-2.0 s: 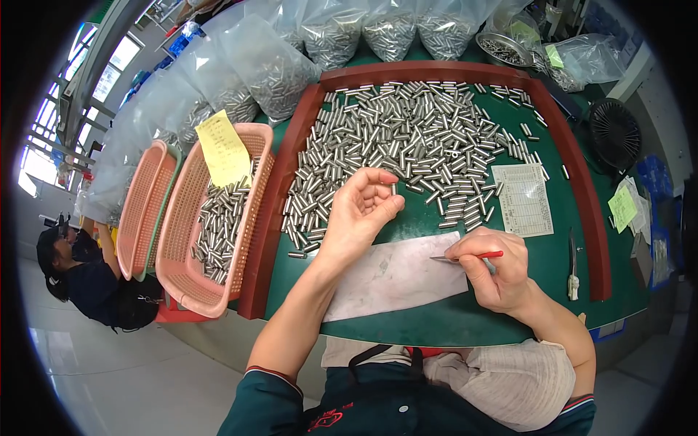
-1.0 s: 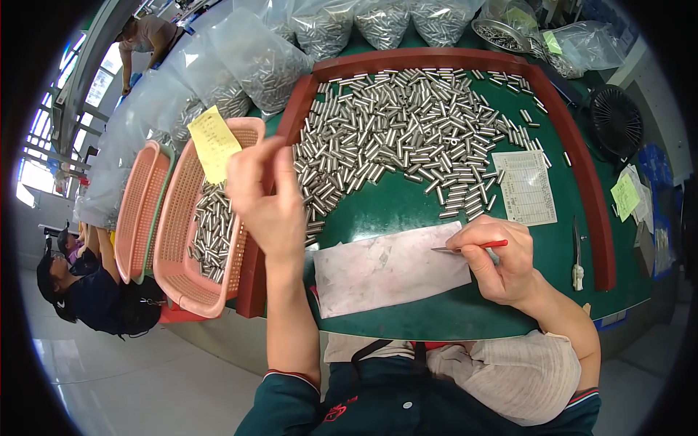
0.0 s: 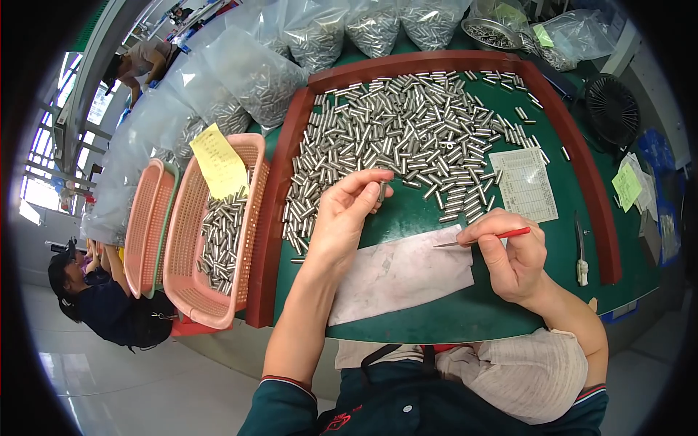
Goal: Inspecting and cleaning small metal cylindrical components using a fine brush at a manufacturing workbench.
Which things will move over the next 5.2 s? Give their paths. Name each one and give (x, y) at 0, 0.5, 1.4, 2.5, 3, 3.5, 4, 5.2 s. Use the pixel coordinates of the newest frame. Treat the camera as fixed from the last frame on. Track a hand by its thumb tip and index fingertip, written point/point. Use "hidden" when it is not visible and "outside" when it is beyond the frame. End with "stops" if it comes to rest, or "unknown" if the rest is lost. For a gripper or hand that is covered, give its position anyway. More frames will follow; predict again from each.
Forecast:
red-handled fine metal tool: (482, 238) (487, 236) (475, 246) (464, 240) (467, 253) (471, 247) (472, 246) (471, 240)
small metal cylinder: (383, 191) (388, 192) (412, 212) (413, 208) (407, 207) (380, 195) hidden hidden
left hand: (378, 186)/(387, 173) (379, 185)/(387, 180) (403, 207)/(406, 204) (412, 215)/(403, 216) (406, 213)/(397, 205) (376, 197)/(372, 190) (350, 183)/(343, 179) (407, 208)/(410, 205)
right hand: (471, 235)/(472, 237) (476, 235)/(479, 230) (459, 255)/(467, 248) (454, 252)/(460, 238) (449, 274)/(464, 254) (459, 258)/(466, 249) (457, 254)/(467, 246) (459, 252)/(467, 242)

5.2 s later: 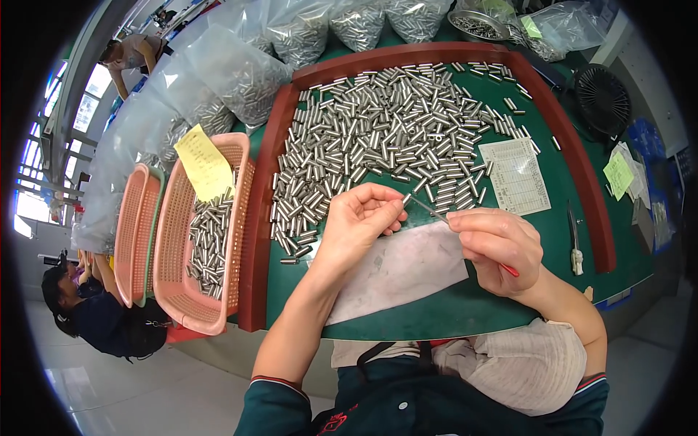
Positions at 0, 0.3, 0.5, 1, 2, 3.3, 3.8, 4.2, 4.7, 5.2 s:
red-handled fine metal tool: (465, 233) (461, 234) (456, 230) (452, 228) (495, 255) (514, 225) (513, 223) (516, 227) (494, 250) (481, 237)
left hand: (397, 202)/(399, 200) (400, 207)/(400, 202) (402, 209)/(398, 201) (402, 206)/(397, 201) (397, 186)/(401, 182) (423, 196)/(426, 204) (427, 199)/(434, 204) (426, 201)/(435, 207) (375, 174)/(392, 177) (391, 193)/(406, 195)
right hand: (453, 246)/(461, 236) (451, 240)/(453, 233) (448, 240)/(447, 232) (447, 240)/(451, 228) (478, 255)/(478, 245) (509, 232)/(499, 213) (515, 226)/(502, 207) (518, 241)/(510, 220) (494, 266)/(489, 249) (471, 235)/(473, 229)

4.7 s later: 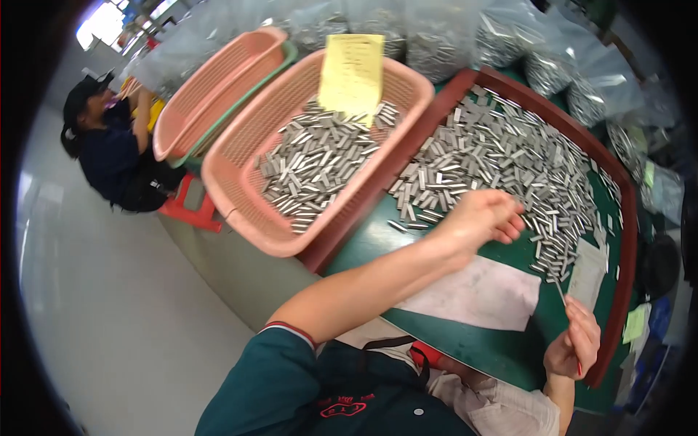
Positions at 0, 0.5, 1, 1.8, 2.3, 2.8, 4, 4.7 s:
red-handled fine metal tool: (571, 324) (570, 310) (573, 305) (567, 299) (575, 300) (571, 296) (568, 305) (548, 310)
small metal cylinder: hidden (517, 234) (520, 241) (512, 250) (513, 251) (509, 252) (511, 251) (510, 246)
left hand: (514, 208)/(519, 218) (515, 232)/(519, 239) (516, 244)/(519, 240) (511, 255)/(511, 247) (509, 256)/(511, 250) (508, 260)/(509, 245) stops
right hand: (563, 334)/(570, 321) (563, 305)/(571, 302) (567, 310)/(574, 307) (559, 297)/(570, 296) (569, 301)/(576, 300) (572, 295)/(576, 292) (569, 304)/(570, 301) (541, 302)/(549, 300)

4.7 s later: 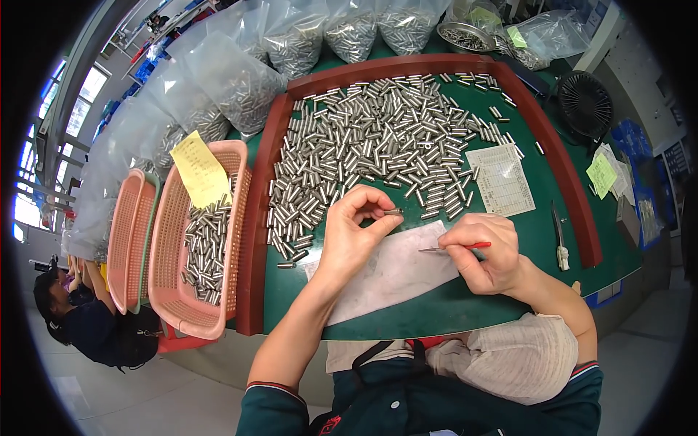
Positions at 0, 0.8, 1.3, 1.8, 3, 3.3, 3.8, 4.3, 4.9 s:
red-handled fine metal tool: (456, 247) (457, 247) (461, 238) (463, 233) (462, 232) (464, 236) (459, 232) (456, 229) (458, 237)
small metal cylinder: (393, 213) (403, 220) (353, 345) (337, 355) (343, 351) (345, 353) (381, 274) (364, 259) (387, 188)
left hand: (397, 221)/(388, 210) (400, 229)/(396, 216) (353, 348)/(347, 339) (338, 359)/(329, 354) (345, 357)/(337, 353) (346, 361)/(340, 354) (380, 282)/(371, 278) (354, 259)/(349, 257) (376, 179)/(382, 168)
right hand: (445, 243)/(446, 239) (445, 243)/(446, 239) (456, 233)/(452, 229) (471, 224)/(461, 216) (470, 222)/(459, 214) (469, 227)/(460, 219) (457, 219)/(452, 216) (447, 220)/(447, 221) (450, 229)/(450, 228)

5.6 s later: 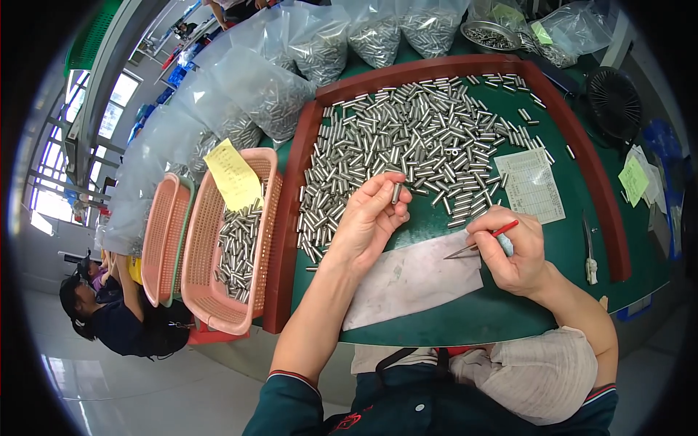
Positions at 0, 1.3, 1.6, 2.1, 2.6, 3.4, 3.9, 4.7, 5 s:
left hand: (388, 183)/(398, 177) (368, 202)/(361, 200) (366, 201)/(360, 201) (415, 212)/(411, 209) (418, 216)/(413, 212) (420, 220)/(415, 217) (421, 221)/(418, 218) (419, 213)/(410, 209) (418, 214)/(412, 213)
right hand: (477, 233)/(474, 230) (474, 237)/(475, 233) (474, 234)/(474, 232) (471, 251)/(480, 240) (463, 248)/(472, 241) (463, 252)/(468, 245) (455, 249)/(463, 239) (461, 252)/(470, 237) (458, 265)/(470, 246)

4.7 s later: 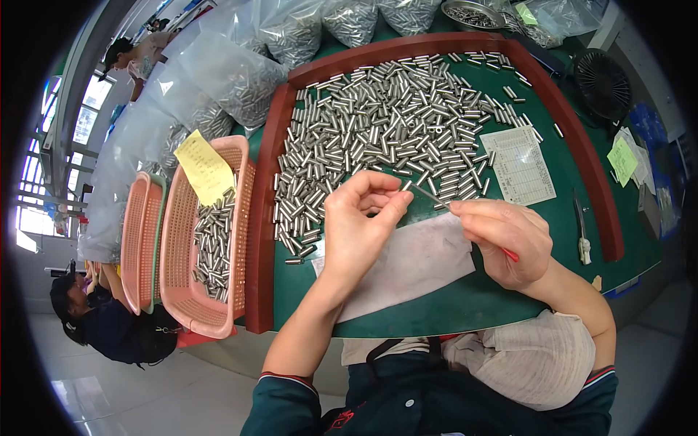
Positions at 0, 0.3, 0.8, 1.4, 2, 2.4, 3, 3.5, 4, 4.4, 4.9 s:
small metal cylinder: (406, 186) (408, 187) (399, 189) (405, 191) (398, 183) (402, 187) (395, 179) (399, 186) (401, 186) (388, 174) (397, 185)
left hand: (404, 194)/(394, 190) (403, 196)/(396, 195) (388, 184)/(395, 184) (397, 190)/(399, 189) (392, 184)/(393, 182) (396, 189)/(396, 186) (389, 182)/(387, 176) (391, 186)/(392, 182) (393, 185)/(396, 183) (380, 177)/(380, 170) (396, 193)/(397, 178)
right hand: (453, 234)/(463, 218) (450, 248)/(463, 228) (463, 230)/(472, 223) (455, 231)/(465, 223) (463, 239)/(458, 228) (461, 230)/(461, 223) (459, 254)/(455, 240) (469, 225)/(482, 216) (462, 244)/(460, 235) (468, 252)/(466, 246) (467, 222)/(476, 213)

